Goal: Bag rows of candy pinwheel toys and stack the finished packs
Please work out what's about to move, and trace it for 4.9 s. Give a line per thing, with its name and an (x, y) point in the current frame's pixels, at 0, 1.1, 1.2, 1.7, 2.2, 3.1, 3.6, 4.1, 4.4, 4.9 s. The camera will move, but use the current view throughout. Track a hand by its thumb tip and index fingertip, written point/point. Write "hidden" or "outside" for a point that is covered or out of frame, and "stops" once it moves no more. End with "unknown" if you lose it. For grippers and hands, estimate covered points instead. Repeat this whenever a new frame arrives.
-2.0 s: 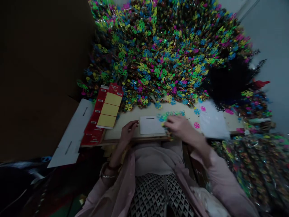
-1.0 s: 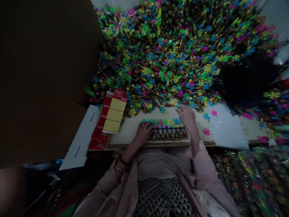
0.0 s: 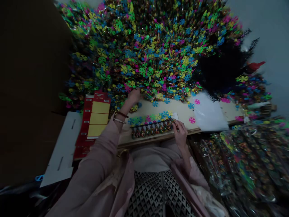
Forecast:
left hand: (142, 96)/(141, 93) (165, 122)/(164, 115) (167, 122)/(167, 115) (167, 123)/(167, 120) (171, 126)/(172, 120) (146, 99)/(149, 98) (153, 123)/(157, 113) (157, 132)/(161, 121) (159, 131)/(163, 121) (159, 130)/(162, 121)
right hand: (174, 124)/(174, 120) (171, 122)/(171, 118) (172, 122)/(170, 118) (175, 125)/(173, 119) (173, 123)/(172, 118) (167, 118)/(168, 115) (163, 99)/(159, 92) (165, 128)/(164, 120) (167, 131)/(163, 122) (167, 128)/(163, 119)

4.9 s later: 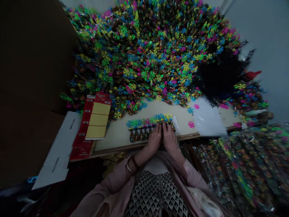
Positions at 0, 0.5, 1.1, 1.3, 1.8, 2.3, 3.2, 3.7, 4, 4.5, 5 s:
row of candy pinwheel toys: (151, 129) (152, 127) (154, 127) (154, 127) (152, 128) (150, 128) (149, 131) (147, 130) (146, 130) (143, 132) (143, 132)
candy pinwheel toy: hidden hidden hidden hidden (158, 100) (169, 97) (156, 128) hidden hidden hidden hidden
candy toy with pink pinwheel: hidden hidden hidden hidden hidden hidden hidden hidden hidden (129, 107) (133, 119)
left hand: (159, 134)/(162, 125) (155, 117)/(159, 114) (159, 106)/(163, 104) (148, 105)/(149, 98) (146, 129)/(146, 125) (146, 132)/(145, 125) (149, 132)/(146, 123) (147, 135)/(146, 124) (149, 136)/(147, 125) (128, 104)/(129, 104) (129, 114)/(130, 118)
right hand: (166, 132)/(163, 123) (166, 130)/(165, 124) (171, 104)/(172, 100) (175, 103)/(174, 100) (158, 97)/(156, 95) (165, 101)/(166, 94) (161, 134)/(159, 125) (154, 135)/(150, 127) (153, 138)/(149, 129) (142, 115)/(140, 112) (136, 128)/(136, 120)

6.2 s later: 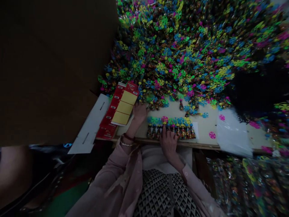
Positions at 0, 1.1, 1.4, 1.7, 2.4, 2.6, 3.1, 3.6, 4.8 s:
candy toy with green pinwheel: hidden (165, 104) (176, 122) (156, 127) (156, 127) (156, 126) hidden hidden hidden
left hand: (148, 108)/(146, 106) (147, 124)/(146, 119) (149, 129)/(149, 122) (150, 130)/(152, 120) (152, 132)/(153, 123) (155, 133)/(156, 123) (155, 134)/(158, 123) (153, 136)/(156, 123) (152, 97)/(156, 93)
right hand: (161, 135)/(164, 126) (166, 109)/(164, 104) (174, 123)/(174, 118) (163, 137)/(158, 128) (158, 138)/(155, 130) (159, 139)/(156, 129) (169, 116)/(166, 112) (169, 85)/(167, 82) (175, 90)/(177, 85)

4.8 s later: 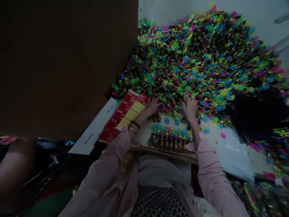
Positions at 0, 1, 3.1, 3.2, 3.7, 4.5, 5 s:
row of candy pinwheel toys: (170, 139) (170, 139) (192, 150) (192, 148) (197, 152) (208, 158) (208, 158)
clear plastic bag: hidden hidden hidden hidden (240, 150) outside outside
left hand: (158, 106)/(162, 103) (153, 138)/(156, 132) (190, 129)/(190, 123) (192, 130)/(191, 122) (192, 126)/(191, 117) outside outside
right hand: (181, 103)/(182, 99) (157, 126)/(157, 127) (209, 182)/(203, 174) (233, 179)/(227, 173) (243, 158)/(239, 156) outside outside

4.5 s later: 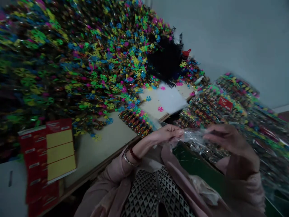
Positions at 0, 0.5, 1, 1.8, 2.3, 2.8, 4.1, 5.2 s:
row of candy pinwheel toys: (138, 122) (138, 122) (138, 122) (138, 122) (138, 122) (138, 122) (140, 133) (57, 117)
white slotted cardboard strip: hidden hidden (152, 139) (152, 139) (152, 139) (152, 139) (142, 143) (62, 100)
clear plastic bag: (193, 139) (190, 139) (198, 156) (165, 153) (162, 162) (164, 159) (147, 136) (78, 108)
left hand: (185, 130)/(181, 141) (190, 125)/(188, 127) (189, 146)/(193, 158) (154, 163)/(159, 161) (147, 168)/(150, 168) (153, 169)/(155, 168) (123, 125)/(125, 128) outside/(27, 102)
right hand: (202, 137)/(205, 136) (195, 127)/(201, 129) (210, 152)/(207, 154) (166, 138)/(166, 138) (170, 155)/(166, 155) (170, 150)/(172, 153) (137, 113)/(143, 115) (101, 45)/(105, 66)

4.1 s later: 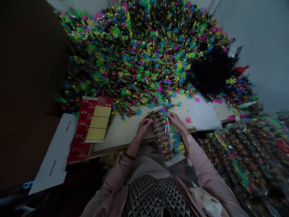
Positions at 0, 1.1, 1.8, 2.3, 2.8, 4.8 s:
row of candy pinwheel toys: (167, 136) (148, 105) (177, 135) (174, 116) (174, 110) (172, 114)
white slotted cardboard strip: (171, 148) (156, 88) (169, 119) (211, 115) (214, 84) (206, 89)
clear plastic bag: (169, 140) (153, 97) (160, 127) (162, 120) (164, 117) (161, 119)
left hand: (152, 120)/(152, 123) (121, 65)/(131, 81) (184, 127)/(185, 127) (185, 103)/(180, 105) (191, 107)/(189, 108) (166, 103)/(168, 106)
right hand: (167, 114)/(171, 118) (202, 44)/(182, 64) (203, 115)/(201, 116) (230, 121)/(223, 123) (231, 94)/(234, 95) (177, 130)/(172, 129)

